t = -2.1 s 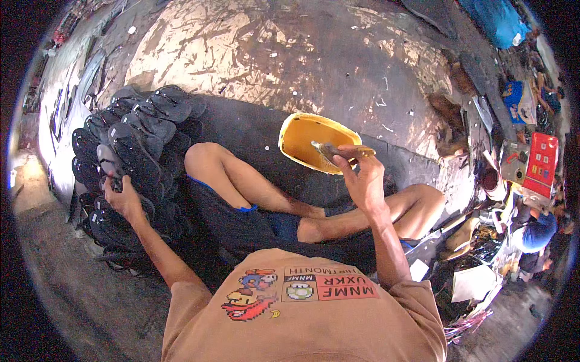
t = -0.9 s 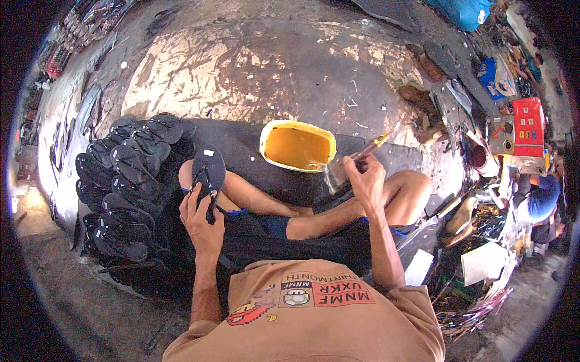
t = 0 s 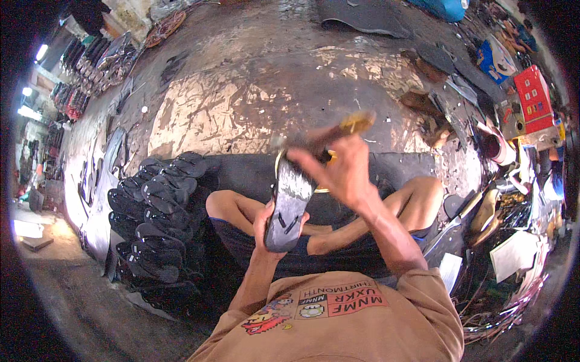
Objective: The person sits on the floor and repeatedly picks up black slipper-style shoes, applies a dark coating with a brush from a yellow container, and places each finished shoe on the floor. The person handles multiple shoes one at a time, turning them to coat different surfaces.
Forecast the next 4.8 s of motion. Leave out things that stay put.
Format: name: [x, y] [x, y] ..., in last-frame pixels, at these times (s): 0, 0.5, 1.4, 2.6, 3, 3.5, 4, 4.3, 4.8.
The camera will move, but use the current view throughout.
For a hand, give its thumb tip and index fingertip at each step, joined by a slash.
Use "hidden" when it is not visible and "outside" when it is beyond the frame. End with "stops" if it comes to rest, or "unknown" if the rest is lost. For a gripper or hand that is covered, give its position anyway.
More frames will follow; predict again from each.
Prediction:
wide paintbrush with yellow-tipped handle: [322, 138] [352, 144] [332, 216] [393, 127] [382, 130] [340, 159] [379, 158] [381, 154] [330, 136]
black flip-flop: [290, 199] [297, 196] [294, 158] [259, 79] [238, 80] [266, 74] stops
black flip-flop: hidden hidden hidden hidden hidden [169, 204] [200, 189] [237, 204] [301, 197]
left hand: [267, 198]/[286, 188] [259, 207]/[296, 204] [270, 166]/[284, 148] [243, 86]/[249, 81] [245, 85]/[247, 86] [170, 205]/[165, 214] [206, 225]/[202, 222] [243, 234]/[237, 219] [269, 202]/[291, 195]
right hand: [298, 153]/[310, 138] [320, 160]/[333, 145] [300, 219]/[306, 203] [371, 126]/[380, 127] [371, 129]/[371, 131] [336, 165]/[339, 160] [372, 157]/[377, 158] [390, 139]/[383, 139] [302, 150]/[319, 137]

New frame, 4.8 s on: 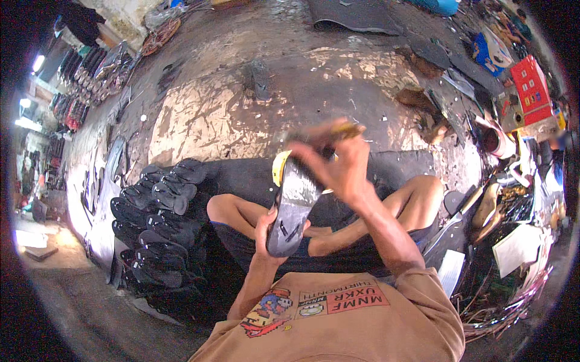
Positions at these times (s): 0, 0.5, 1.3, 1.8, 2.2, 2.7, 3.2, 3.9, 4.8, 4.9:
wide paintbrush with yellow-tipped handle: [322, 138] [349, 143] [359, 171] [379, 144] [345, 142] [397, 129] [416, 134] [367, 150] [364, 129] [365, 129]
black flip-flop: [295, 201] [289, 193] [294, 164] [295, 167] [307, 169] [284, 67] stops
black flip-flop: hidden hidden hidden hidden hidden hidden hidden [161, 193] [172, 186] [172, 188]
left hand: [266, 206]/[288, 199] [250, 211]/[284, 202] [270, 165]/[282, 148] [269, 173]/[284, 156] [278, 173]/[294, 163] [276, 71]/[271, 70] [226, 125]/[211, 120] [176, 203]/[150, 200] [190, 194]/[171, 196] [187, 198]/[170, 198]
right hand: [295, 154]/[311, 140] [316, 158]/[333, 145] [303, 199]/[307, 184] [345, 149]/[349, 148] [318, 161]/[330, 156] [373, 130]/[381, 131] [408, 131]/[413, 133] [361, 148]/[364, 148] [381, 127]/[371, 125] [382, 129]/[370, 129]

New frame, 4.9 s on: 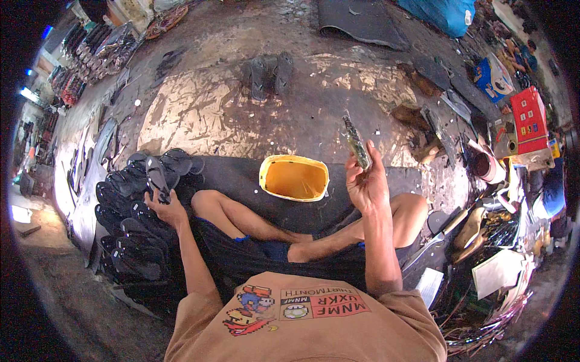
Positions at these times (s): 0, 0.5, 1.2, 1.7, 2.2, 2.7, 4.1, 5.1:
wide paintbrush with yellow-tipped handle: [356, 142] [345, 158] [329, 168] [341, 185] [334, 192] [271, 277] [313, 178] [351, 156]
black flip-flop: [158, 179] [236, 190] [270, 202] [274, 171] [276, 160] [281, 155] [240, 80] [240, 80]
black flip-flop: hidden hidden hidden hidden hidden hidden [160, 176] [241, 199]
left hand: [171, 191]/[155, 189] [218, 210]/[241, 198] [241, 225]/[269, 211] [247, 187]/[267, 174] [254, 174]/[270, 153] [264, 165]/[274, 144] [174, 180]/[149, 184] [228, 218]/[239, 206]
right hand: [373, 144]/[362, 143] [332, 158]/[332, 151] [296, 177]/[309, 165] [290, 202]/[294, 191] [294, 197]/[303, 187] [268, 275]/[261, 262] [310, 183]/[315, 177] [363, 145]/[354, 142]

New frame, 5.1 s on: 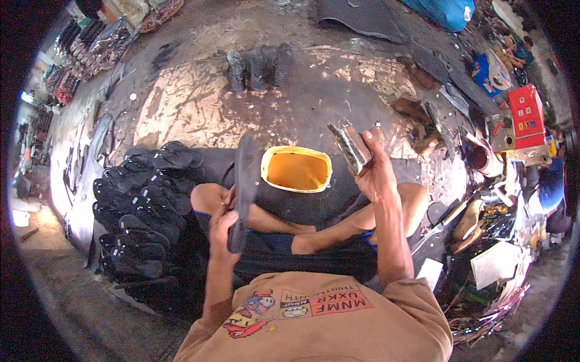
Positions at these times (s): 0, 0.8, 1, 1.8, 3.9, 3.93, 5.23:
wide paintbrush with yellow-tipped handle: [354, 148] [349, 143] [381, 102] [351, 128] [408, 144] [406, 144] [363, 152]
black flip-flop: [243, 192] [284, 184] [297, 182] [292, 140] [302, 59] [300, 60] [307, 68]
left hand: [230, 211]/[240, 198] [249, 209]/[277, 191] [259, 205]/[281, 183] [273, 148]/[283, 132] [293, 59]/[293, 57] [291, 61]/[290, 58] [194, 203]/[174, 185]
right hand: [367, 136]/[357, 133] [314, 159]/[328, 147] [352, 105]/[360, 102] [317, 138]/[324, 134] [385, 138]/[390, 135] [383, 137]/[388, 135] [357, 153]/[361, 154]

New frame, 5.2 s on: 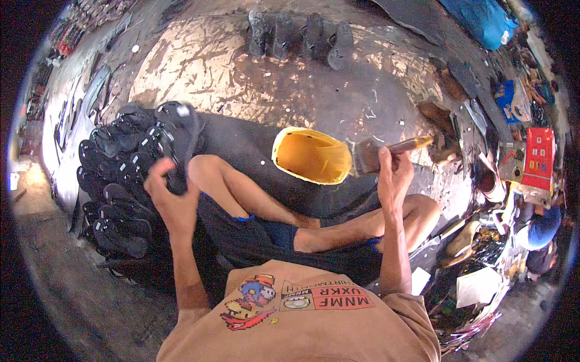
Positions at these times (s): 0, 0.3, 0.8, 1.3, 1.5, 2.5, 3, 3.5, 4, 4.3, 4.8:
wide paintbrush with yellow-tipped handle: [388, 151] [372, 170] [355, 153] [418, 124] [344, 209] [402, 165] [326, 228] [397, 190] [331, 159] [387, 157] [409, 142]
black flip-flop: [179, 145] [214, 176] [321, 193] [347, 212] [346, 174] [371, 165] [267, 40] [206, 37] [232, 34] stops
black flip-flop: hidden hidden hidden hidden hidden hidden hidden hidden [171, 114] [177, 123] [263, 177]
left hand: [188, 180]/[166, 158] [216, 203]/[214, 182] [263, 191]/[287, 182] [265, 199]/[294, 191] [273, 174]/[291, 155] [286, 145]/[298, 121] [229, 59]/[233, 38] [221, 45]/[219, 46] [182, 111]/[173, 116] [178, 146]/[176, 143] [222, 192]/[250, 180]
right hand: [382, 151]/[384, 151] [376, 164]/[371, 164] [324, 153]/[339, 142] [373, 133]/[385, 125] [311, 224]/[318, 209] [344, 177]/[352, 165] [308, 226]/[315, 208] [387, 196]/[400, 198] [328, 165]/[333, 156] [377, 158]/[379, 158] [400, 140]/[393, 133]

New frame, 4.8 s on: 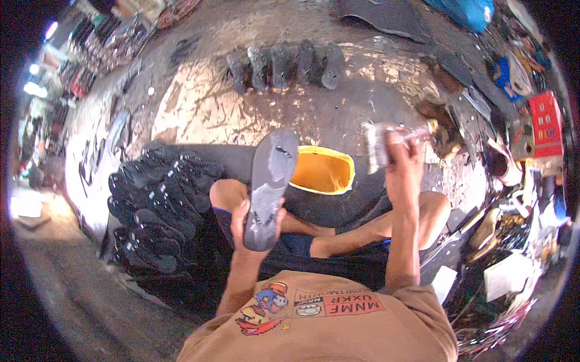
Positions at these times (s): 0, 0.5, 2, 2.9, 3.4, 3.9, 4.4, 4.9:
wide paintbrush with yellow-tipped handle: [397, 141] [349, 190] [395, 163] [427, 147] [417, 153] [364, 161] [392, 159] [321, 219]
black flip-flop: [270, 188] [298, 191] [313, 142] [352, 71] [363, 71] stops
black flip-flop: hidden hidden hidden hidden hidden [185, 161] [249, 199] [292, 188]
left hand: [241, 206]/[263, 195] [259, 202]/[288, 205] [286, 150]/[300, 132] [345, 66]/[345, 66] [213, 140]/[209, 144] [186, 161]/[187, 166] [248, 219]/[249, 205] [265, 208]/[295, 209]
right hand: [386, 141]/[382, 136] [323, 184]/[332, 178] [341, 185]/[348, 172] [407, 140]/[411, 141] [405, 151]/[410, 150] [356, 160]/[361, 159] [387, 154]/[383, 154] [312, 202]/[316, 184]

